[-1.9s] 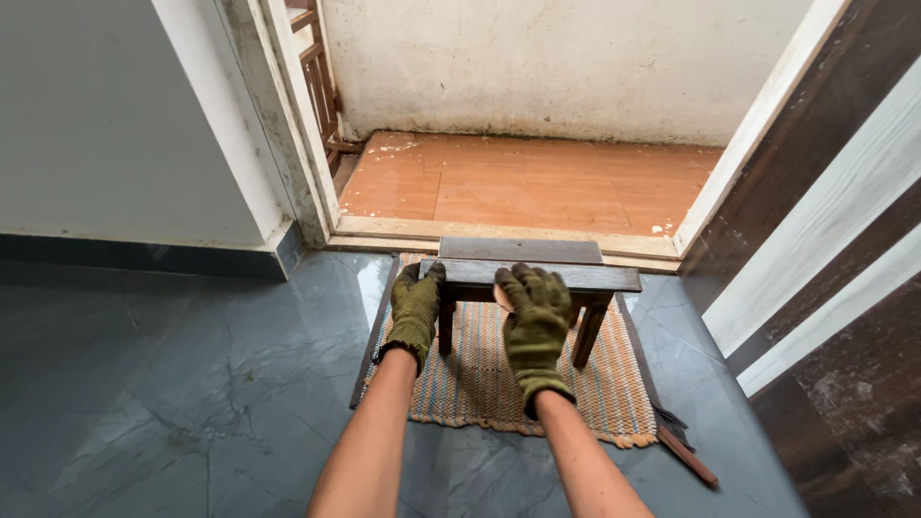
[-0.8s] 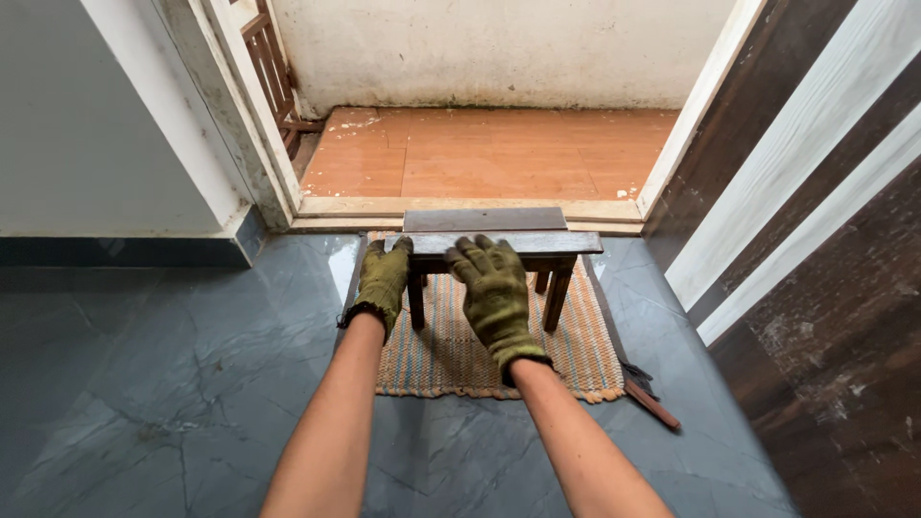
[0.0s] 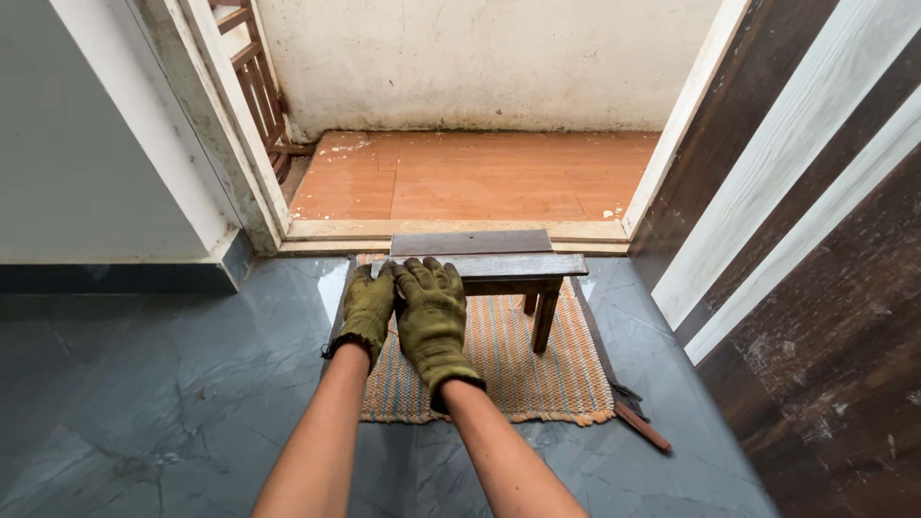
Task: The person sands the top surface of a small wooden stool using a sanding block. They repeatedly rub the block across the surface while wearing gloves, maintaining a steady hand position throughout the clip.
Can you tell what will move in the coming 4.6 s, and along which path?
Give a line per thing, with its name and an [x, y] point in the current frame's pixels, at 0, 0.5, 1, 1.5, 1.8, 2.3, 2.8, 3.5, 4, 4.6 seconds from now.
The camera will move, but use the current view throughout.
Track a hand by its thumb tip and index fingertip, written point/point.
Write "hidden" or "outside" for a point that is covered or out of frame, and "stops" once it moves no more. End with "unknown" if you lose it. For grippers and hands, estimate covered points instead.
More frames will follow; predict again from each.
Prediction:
round pale sanding pad: [451, 279] [472, 278] [520, 271] [526, 269] [518, 272] [444, 273] [429, 273] [420, 277] [429, 279] [413, 280]
left hand: [391, 264]/[368, 267] [390, 263]/[367, 268] [389, 262]/[362, 266] [389, 262]/[366, 267] [390, 262]/[364, 267] [389, 265]/[366, 267] [420, 284]/[414, 258] [431, 275]/[433, 265] [431, 278]/[434, 265] [398, 290]/[415, 270]
right hand: [415, 298]/[398, 273] [504, 289]/[523, 252] [530, 285]/[522, 260] [534, 288]/[549, 269] [533, 280]/[518, 262] [453, 275]/[454, 246] [465, 268]/[449, 237] [479, 280]/[490, 250] stops

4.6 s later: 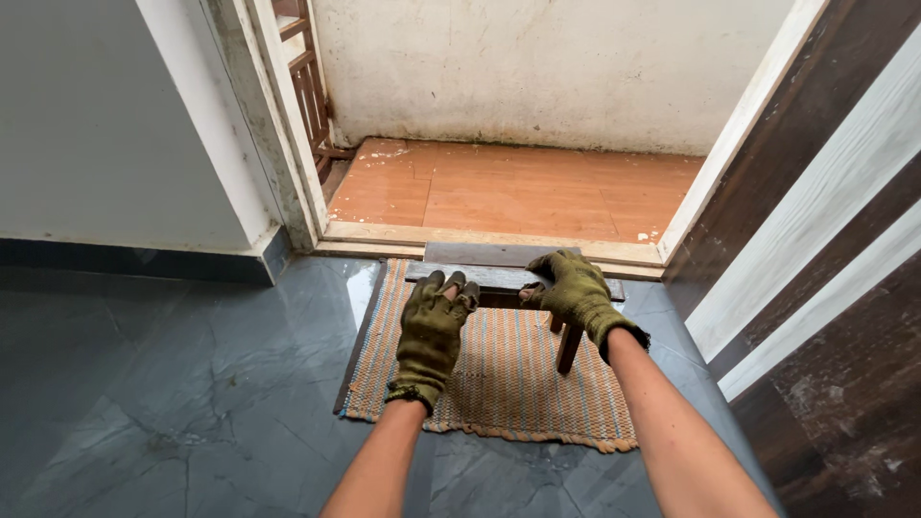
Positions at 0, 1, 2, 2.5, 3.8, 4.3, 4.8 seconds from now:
round pale sanding pad: [456, 292] [448, 280] [421, 262] [407, 252] [324, 381] [372, 289] [441, 273]
left hand: [440, 300]/[459, 282] [442, 298]/[462, 274] [620, 300]/[619, 301] [420, 268]/[425, 252] [331, 375]/[320, 361] [360, 274]/[352, 272] [478, 279]/[443, 255]
right hand: [521, 299]/[537, 269] [553, 264]/[568, 247] [553, 265]/[566, 244] [553, 264]/[566, 249] stops

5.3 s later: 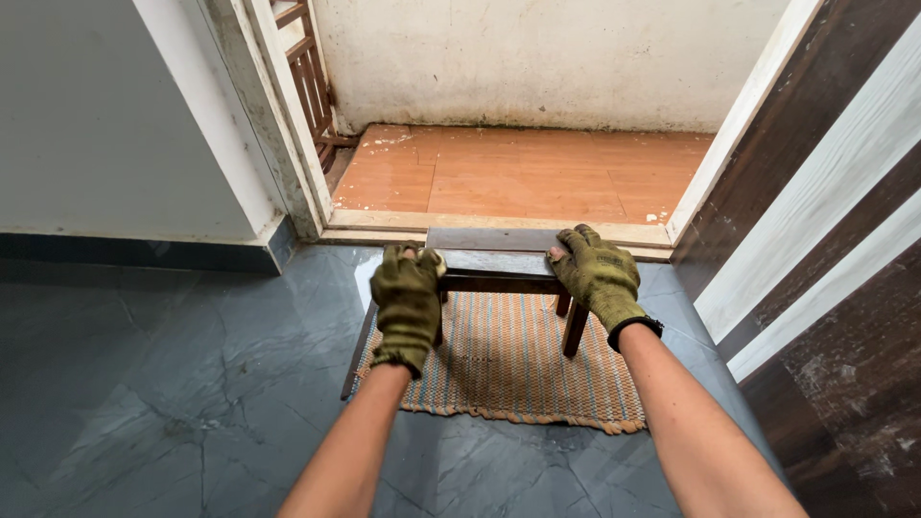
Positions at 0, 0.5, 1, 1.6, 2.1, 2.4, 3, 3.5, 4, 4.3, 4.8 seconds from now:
round pale sanding pad: [427, 265] [446, 268] [446, 266] [474, 264] [499, 277] [493, 269] [495, 263] [486, 264] [467, 258] [467, 262] [435, 273]
left hand: [438, 263]/[440, 259] [446, 278]/[454, 260] [437, 266]/[446, 256] [469, 259]/[475, 255] [491, 275]/[496, 271] [477, 281]/[489, 264] [485, 259]/[493, 253] [475, 269]/[492, 258] [471, 264]/[483, 257] [473, 262]/[485, 253] [425, 270]/[438, 270]

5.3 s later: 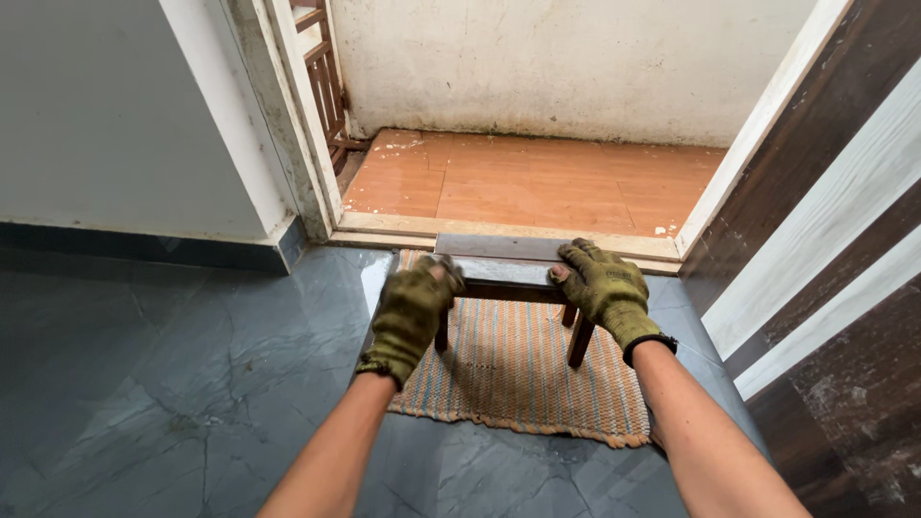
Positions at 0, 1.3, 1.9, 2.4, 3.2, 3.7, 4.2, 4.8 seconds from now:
round pale sanding pad: [442, 272] [372, 277] [411, 260] [435, 274] [436, 269] [444, 269] [415, 254] [442, 255]
left hand: [436, 287]/[449, 275] [386, 281]/[390, 265] [418, 267]/[421, 264] [426, 282]/[439, 269] [448, 270]/[439, 266] [444, 276]/[448, 261] [419, 276]/[415, 249] [442, 258]/[453, 238]
right hand: [553, 268]/[566, 246] [554, 269]/[569, 248] [554, 270]/[567, 249] [551, 269]/[565, 247] [552, 267]/[566, 247] [549, 272]/[565, 245] [582, 295]/[616, 264] [581, 275]/[590, 259]

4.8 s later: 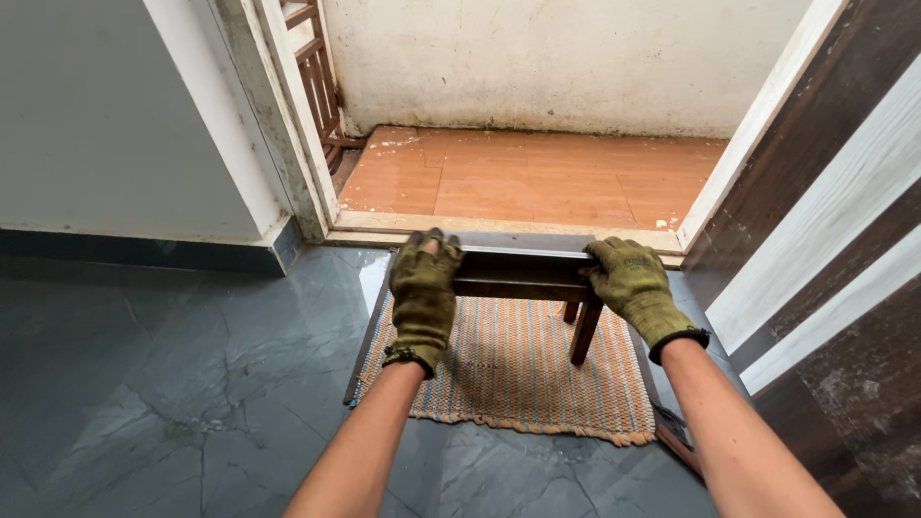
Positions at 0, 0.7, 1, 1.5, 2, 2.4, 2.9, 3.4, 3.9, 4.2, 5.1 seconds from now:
round pale sanding pad: [437, 250] [460, 251] [450, 250] [457, 260] [462, 253] [448, 245] [449, 247] [428, 251] [462, 252] [483, 256] [506, 244]
left hand: [438, 253]/[449, 233] [466, 243]/[459, 242] [468, 255]/[466, 245] [461, 257]/[458, 249] [470, 248]/[463, 243] [447, 250]/[448, 234] [460, 242]/[447, 241] [433, 262]/[437, 242] [453, 254]/[453, 242] [484, 247]/[472, 245] [506, 254]/[512, 245]

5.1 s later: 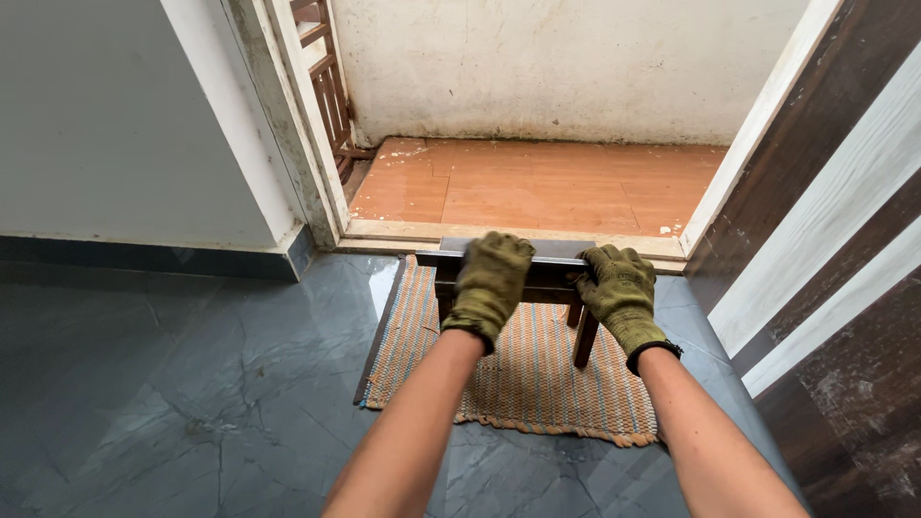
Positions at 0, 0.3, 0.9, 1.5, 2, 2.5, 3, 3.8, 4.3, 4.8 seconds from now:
round pale sanding pad: [509, 252] [460, 249] [476, 249] [538, 262] [526, 264] [524, 259] [513, 259] [512, 254] stops
left hand: [509, 261]/[515, 253] [462, 255]/[474, 239] [491, 256]/[489, 251] [534, 279]/[550, 260] [508, 265]/[519, 252] [525, 253]/[528, 245] [510, 255]/[513, 245] [499, 255]/[503, 242] [506, 253]/[509, 239] [508, 260]/[508, 243]

